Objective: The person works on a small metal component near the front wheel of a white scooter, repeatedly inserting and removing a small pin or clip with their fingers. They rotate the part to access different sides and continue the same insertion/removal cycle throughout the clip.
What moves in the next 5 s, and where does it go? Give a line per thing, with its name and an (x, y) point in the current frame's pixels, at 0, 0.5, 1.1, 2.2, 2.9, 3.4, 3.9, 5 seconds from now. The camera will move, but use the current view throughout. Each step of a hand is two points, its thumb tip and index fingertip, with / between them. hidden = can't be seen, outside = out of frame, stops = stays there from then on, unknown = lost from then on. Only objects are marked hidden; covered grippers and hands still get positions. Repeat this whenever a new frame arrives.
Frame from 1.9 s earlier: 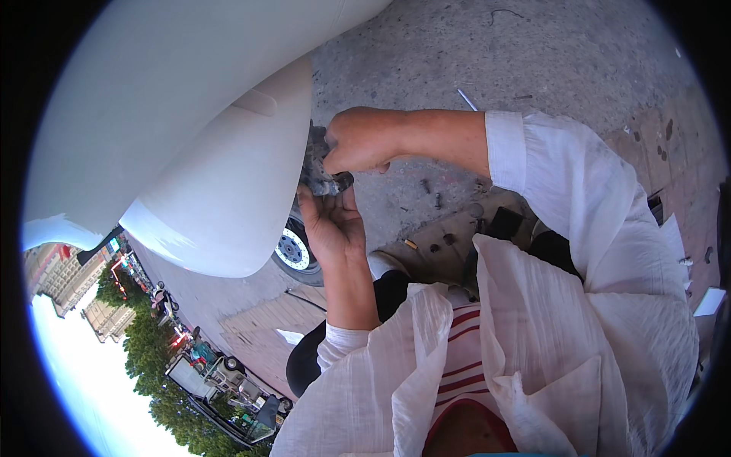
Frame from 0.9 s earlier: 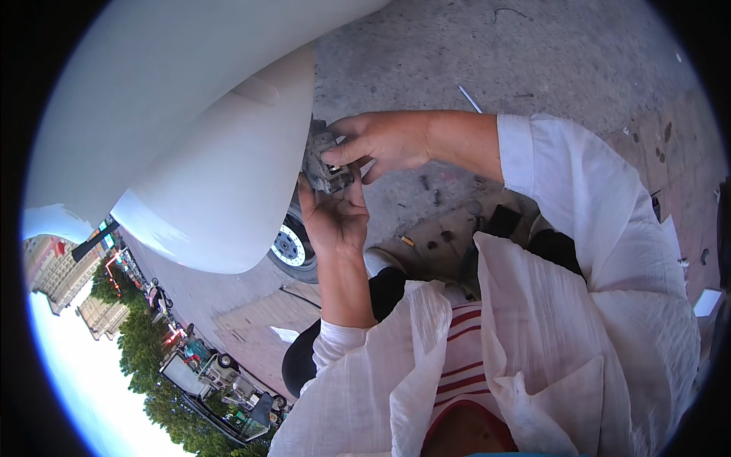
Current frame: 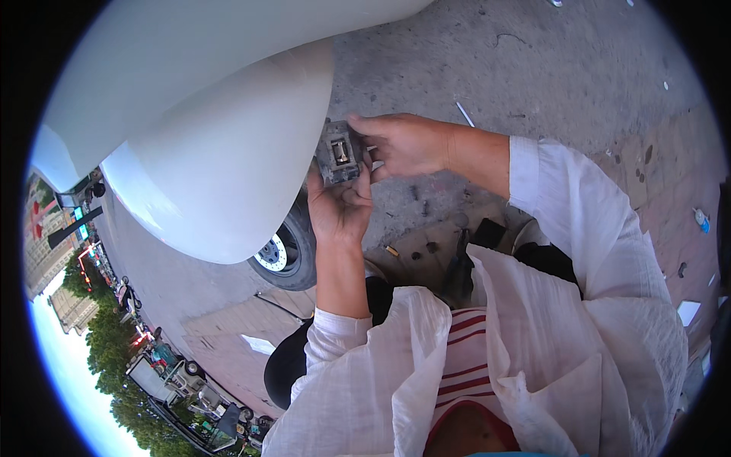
grey metal brake caliper: (339, 153) (357, 141) (369, 132) (370, 129) (369, 130) (369, 131) (370, 130) (349, 142)
left hand: (311, 162)/(336, 145) (339, 147)/(361, 129) (355, 135)/(377, 118) (350, 135)/(378, 115) (351, 132)/(381, 114) (348, 131)/(377, 116) (347, 131)/(376, 114) (323, 153)/(360, 132)
right hand: (347, 125)/(333, 143) (374, 149)/(368, 123) (382, 167)/(379, 110) (385, 166)/(377, 114) (385, 166)/(378, 112) (385, 164)/(376, 108) (385, 164)/(377, 106) (366, 165)/(366, 145)

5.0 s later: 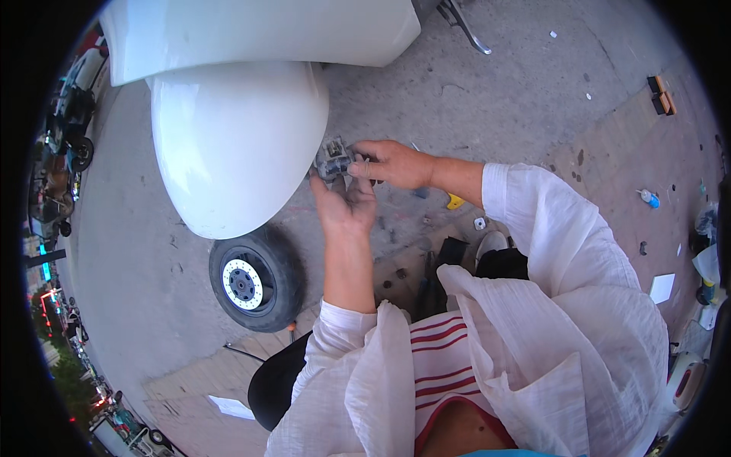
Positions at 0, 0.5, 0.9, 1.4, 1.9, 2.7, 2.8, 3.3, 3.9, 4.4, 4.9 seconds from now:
right hand: (351, 170)/(347, 162) (351, 172)/(348, 160) (355, 174)/(335, 140) (356, 175)/(332, 144) (355, 172)/(340, 142) (327, 152)/(326, 166) (326, 153)/(327, 167) (326, 154)/(331, 168) (320, 160)/(331, 170) (319, 149)/(331, 168) (322, 154)/(331, 169)

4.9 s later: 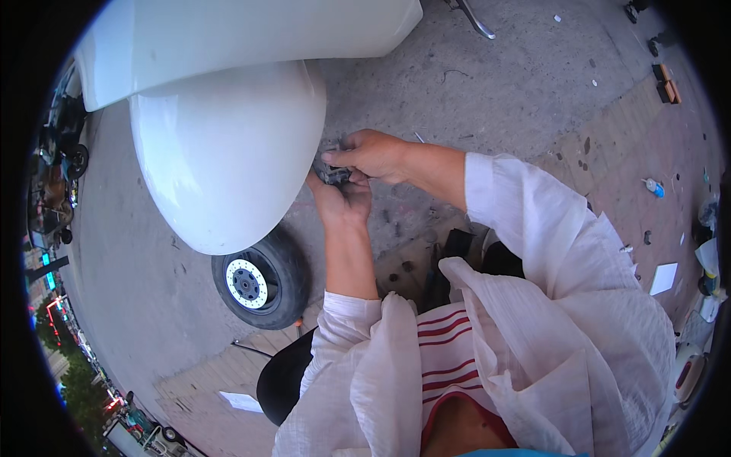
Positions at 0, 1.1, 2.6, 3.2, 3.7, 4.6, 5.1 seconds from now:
small dark metal clip: hidden hidden (352, 162) (352, 152) (353, 144) hidden hidden
right hand: (322, 153)/(332, 167) (326, 156)/(335, 158) (349, 169)/(333, 152) (348, 182)/(335, 161) (353, 154)/(342, 137) (340, 154)/(333, 145) (338, 157)/(332, 146)

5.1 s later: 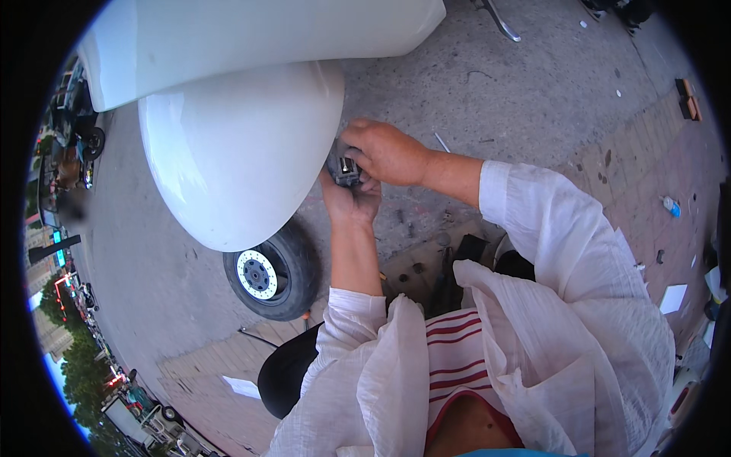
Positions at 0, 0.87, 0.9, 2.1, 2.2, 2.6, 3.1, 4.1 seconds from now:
grey metal brake caliper: (345, 166) (329, 165) (329, 165) (336, 166) (338, 166) (337, 168) (347, 165) (347, 165)
small dark metal clip: hidden hidden hidden (380, 162) (383, 161) (375, 162) (381, 159) (405, 133)
right hand: (353, 157)/(348, 145) (434, 213)/(427, 210) (426, 216)/(419, 213) (374, 169)/(381, 160) (377, 168)/(384, 159) (373, 169)/(377, 158) (380, 165)/(381, 153) (401, 141)/(407, 132)

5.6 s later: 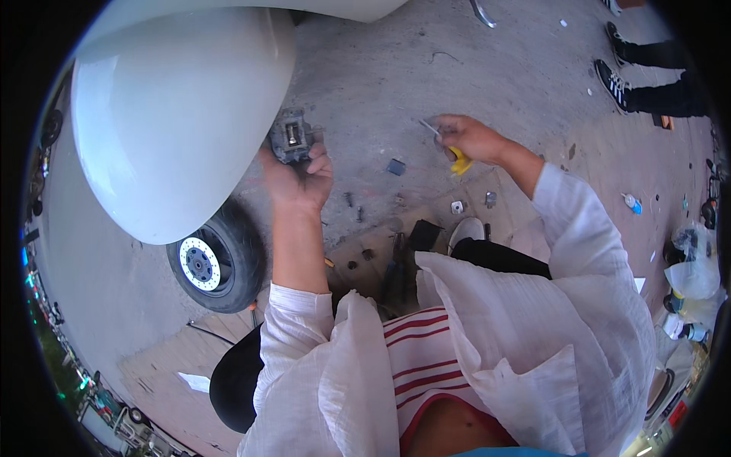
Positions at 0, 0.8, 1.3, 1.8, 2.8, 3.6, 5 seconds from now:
grey metal brake caliper: (291, 136) (304, 134) (307, 132) (308, 133) (307, 129) (306, 134) (296, 138)
yellow T-handle hex key: (448, 145) (371, 126) (432, 146) (424, 145) (410, 145) stops
left hand: (263, 133)/(299, 119) (274, 130)/(300, 119) (282, 127)/(312, 120) stops
right hand: (443, 137)/(428, 123) (411, 139)/(366, 125) (414, 144)/(410, 128) (301, 127)/(307, 123) (307, 132)/(303, 117) (307, 137)/(306, 116) (329, 129)/(330, 129)

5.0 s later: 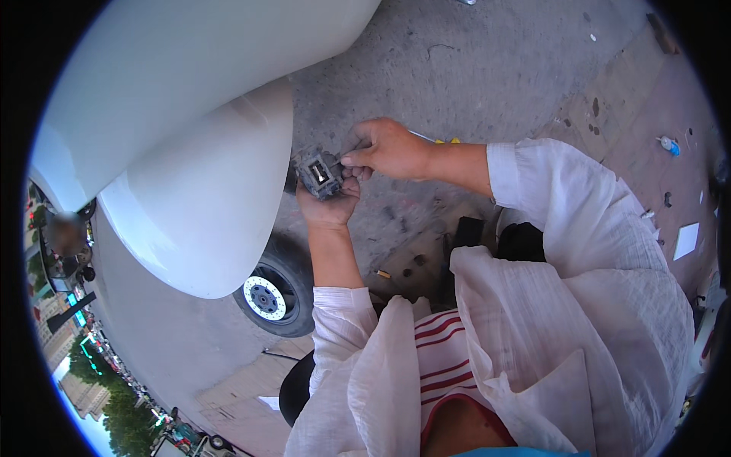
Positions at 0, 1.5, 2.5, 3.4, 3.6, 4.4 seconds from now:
left hand: (304, 165)/(330, 154) (309, 170)/(313, 158) (343, 182)/(317, 169) (340, 179)/(311, 169) (335, 181)/(306, 169) (338, 184)/(313, 180)
right hand: (347, 160)/(348, 158) (340, 167)/(350, 158) (319, 146)/(322, 148) (308, 139)/(308, 160) (307, 144)/(309, 167) (308, 145)/(323, 169)

